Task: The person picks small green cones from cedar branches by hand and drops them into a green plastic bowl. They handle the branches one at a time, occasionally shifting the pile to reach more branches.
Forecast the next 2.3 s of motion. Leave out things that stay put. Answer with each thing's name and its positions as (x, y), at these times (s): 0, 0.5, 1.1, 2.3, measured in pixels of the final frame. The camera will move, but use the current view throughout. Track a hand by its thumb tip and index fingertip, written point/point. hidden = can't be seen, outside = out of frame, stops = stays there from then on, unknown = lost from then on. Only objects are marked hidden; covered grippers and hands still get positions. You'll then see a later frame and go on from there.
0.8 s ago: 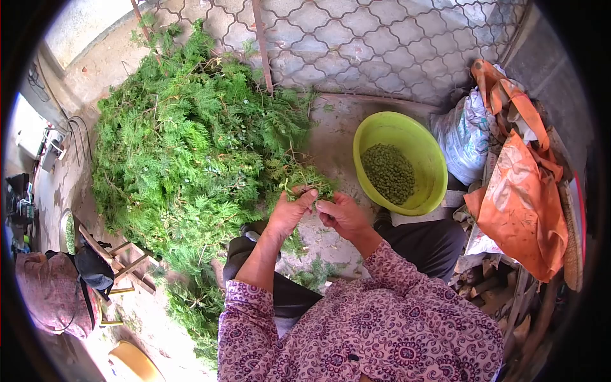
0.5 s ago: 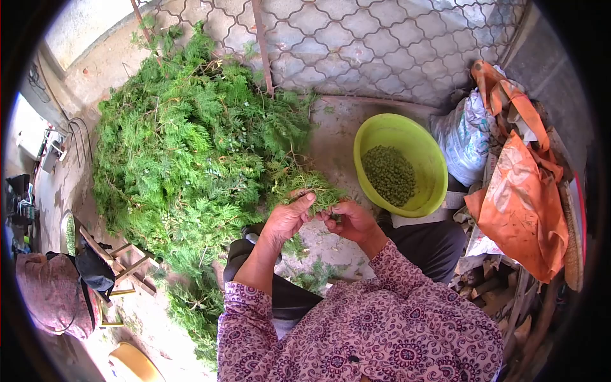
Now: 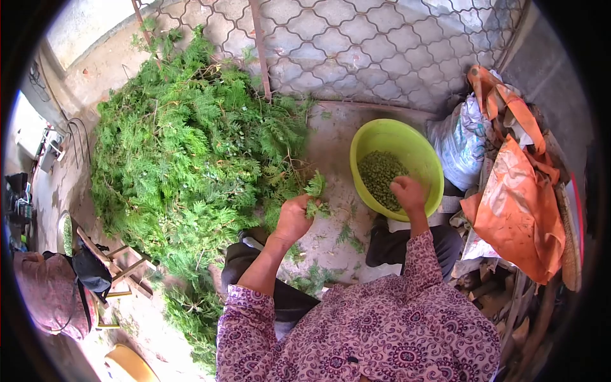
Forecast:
left hand: (313, 209)/(316, 201) (312, 211)/(321, 189) (318, 200)/(321, 201) (320, 209)/(321, 210)
right hand: (387, 186)/(388, 180) (334, 195)/(329, 193) (333, 197)/(333, 187) (323, 213)/(326, 205)

